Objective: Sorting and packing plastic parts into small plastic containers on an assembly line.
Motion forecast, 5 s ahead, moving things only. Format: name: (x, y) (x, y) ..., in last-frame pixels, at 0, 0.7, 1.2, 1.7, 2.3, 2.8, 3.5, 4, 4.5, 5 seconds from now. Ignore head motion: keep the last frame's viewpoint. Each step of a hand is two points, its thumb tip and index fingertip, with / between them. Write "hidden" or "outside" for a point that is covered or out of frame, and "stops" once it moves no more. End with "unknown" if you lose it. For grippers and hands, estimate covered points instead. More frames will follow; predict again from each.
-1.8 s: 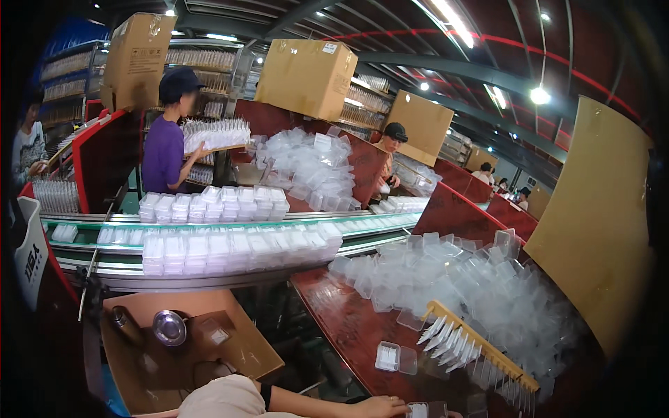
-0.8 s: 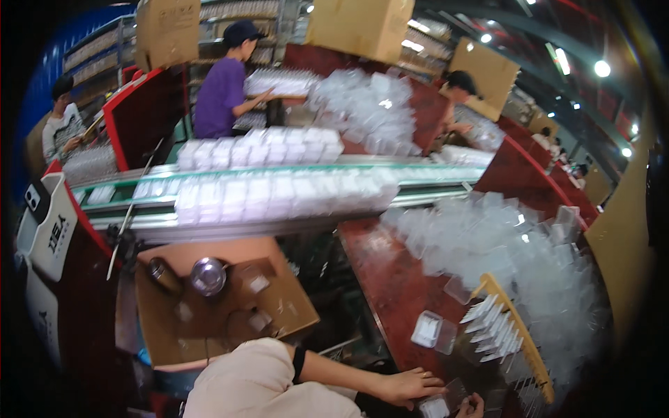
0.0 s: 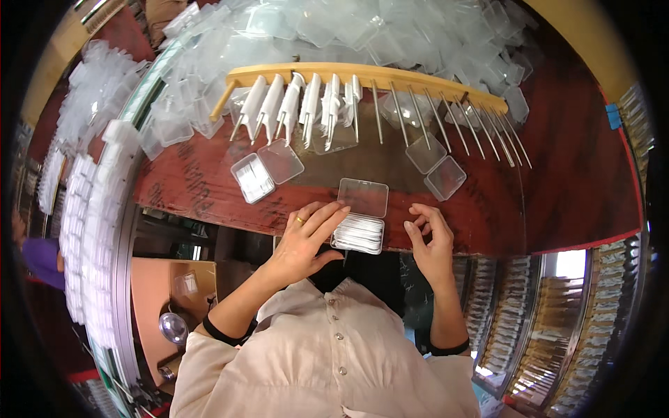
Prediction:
clear hinged plastic box: (359, 232) (361, 239) (361, 239) (371, 245) (367, 265) (196, 252) hidden hidden hidden hidden
clear hinged plastic box: (255, 176) (255, 176) (255, 176) (255, 176) (255, 176) (255, 176) (255, 176) (255, 176) (255, 176) (286, 207)
clear hinged plastic box: (444, 178) (444, 178) (444, 178) (444, 178) (444, 178) (429, 174) (378, 211) (365, 224) (337, 210) (395, 154)
left hand: (338, 256)/(346, 209) (347, 256)/(339, 204) (347, 256)/(350, 209) (353, 256)/(370, 223) (355, 280)/(360, 260) (203, 273)/(192, 257) (144, 185)/(119, 164) (355, 246)/(362, 215) (241, 209)/(256, 160) (288, 236)/(278, 191)
right hand: (409, 224)/(415, 206) (377, 268)/(374, 255) (373, 266)/(370, 252) (373, 253)/(382, 235) (430, 225)/(404, 215) (414, 190)/(428, 156) (351, 238)/(387, 194) (358, 131)/(366, 101) (355, 185)/(388, 131) (365, 158)/(388, 116)

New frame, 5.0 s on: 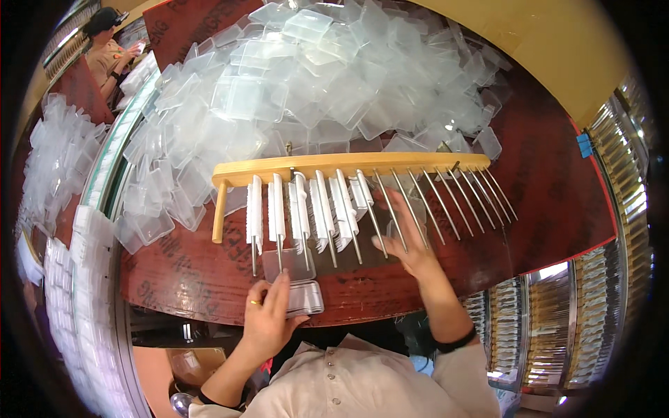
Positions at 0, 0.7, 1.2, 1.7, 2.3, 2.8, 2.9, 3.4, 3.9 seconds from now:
clear hinged plastic box: (300, 297) (344, 305) (349, 313) (348, 315) (327, 300) (336, 305) (335, 308) (320, 315) hidden
bunch of white floss picks: (361, 190) (384, 284) (353, 310) hidden hidden hidden hidden hidden hidden
left hand: (304, 319)/(290, 283) (351, 336)/(320, 265) (347, 335)/(329, 299) (334, 330)/(337, 310) (332, 316)/(321, 283) (334, 314)/(331, 285) (336, 316)/(338, 295) (309, 321)/(312, 303) (84, 305)/(71, 282)
right hand: (373, 242)/(385, 191) (388, 304)/(393, 269) (357, 280)/(361, 255) (356, 332)/(350, 324) (348, 308)/(352, 295) (354, 306)/(354, 294) (354, 308)/(353, 296) (344, 331)/(336, 301) (401, 250)/(396, 230)

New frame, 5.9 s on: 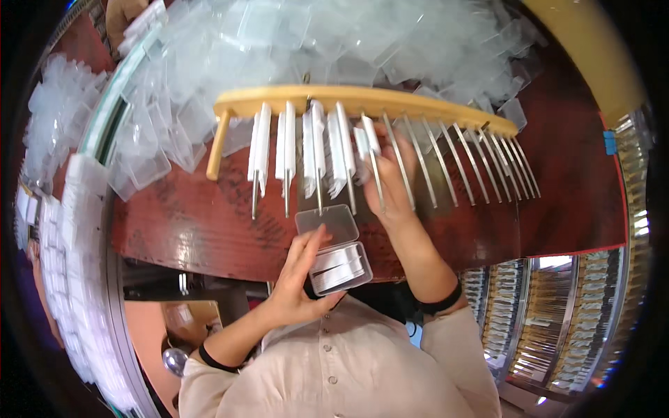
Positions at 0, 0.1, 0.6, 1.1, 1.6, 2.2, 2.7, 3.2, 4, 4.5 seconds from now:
clear hinged plastic box: (339, 266) (334, 260) (332, 263) (339, 273) (335, 271) (267, 349) (89, 337) hidden hidden outside
bunch of white floss picks: (367, 138) (398, 248) (351, 270) hidden hidden hidden hidden hidden hidden hidden
left hand: (342, 294)/(323, 225) (346, 299)/(321, 224) (334, 287)/(309, 245) (331, 290)/(334, 259) (342, 280)/(331, 239) (311, 317)/(299, 294) (115, 319)/(100, 307) unknown
right hand: (367, 161)/(369, 129) (376, 252)/(386, 216) (350, 235)/(351, 214) (354, 302)/(348, 289) (356, 284)/(349, 276) (396, 162)/(403, 144) (387, 167)/(388, 117) (415, 156)/(433, 145) (419, 162)/(438, 149) (424, 157)/(440, 147)

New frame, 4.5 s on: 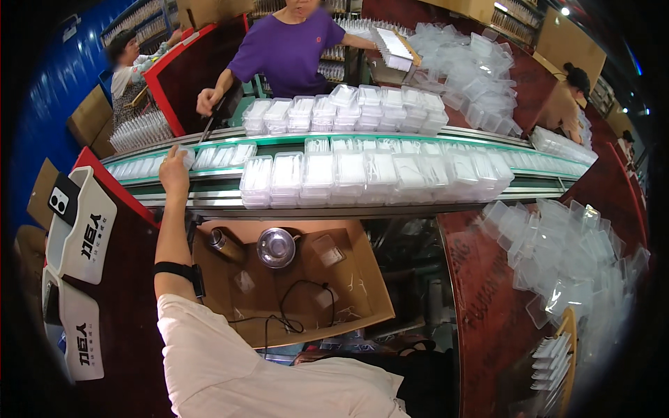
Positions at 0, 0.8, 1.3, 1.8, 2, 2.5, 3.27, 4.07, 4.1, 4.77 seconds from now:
clear hinged plastic box: hidden (496, 391) (472, 390) (484, 390) (498, 401) (473, 392) (467, 410) (481, 399) (479, 399) (172, 141)
bunch of white floss picks: hidden hidden (539, 385) (531, 393) (504, 403) (478, 394) (473, 406) hidden hidden hidden
bunch of white floss picks: (561, 366) (561, 366) (561, 366) (561, 366) (561, 366) (557, 371) (488, 411) hidden hidden hidden
left hand: (178, 163)/(184, 153) (353, 274)/(362, 249) (452, 396)/(471, 388) (475, 402)/(496, 377) (478, 416)/(515, 371) (455, 402)/(494, 373) (443, 411)/(486, 391) (465, 414)/(496, 406) (466, 414)/(497, 406) (176, 148)/(167, 131)
right hand: (521, 413)/outside (486, 396)/(495, 393) (527, 389)/(545, 383) (519, 394)/(533, 386) (483, 410)/(513, 395) (537, 377)/(551, 367) (474, 410)/(500, 403) outside/(479, 413) (461, 417)/(479, 411) (490, 407)/(499, 402)

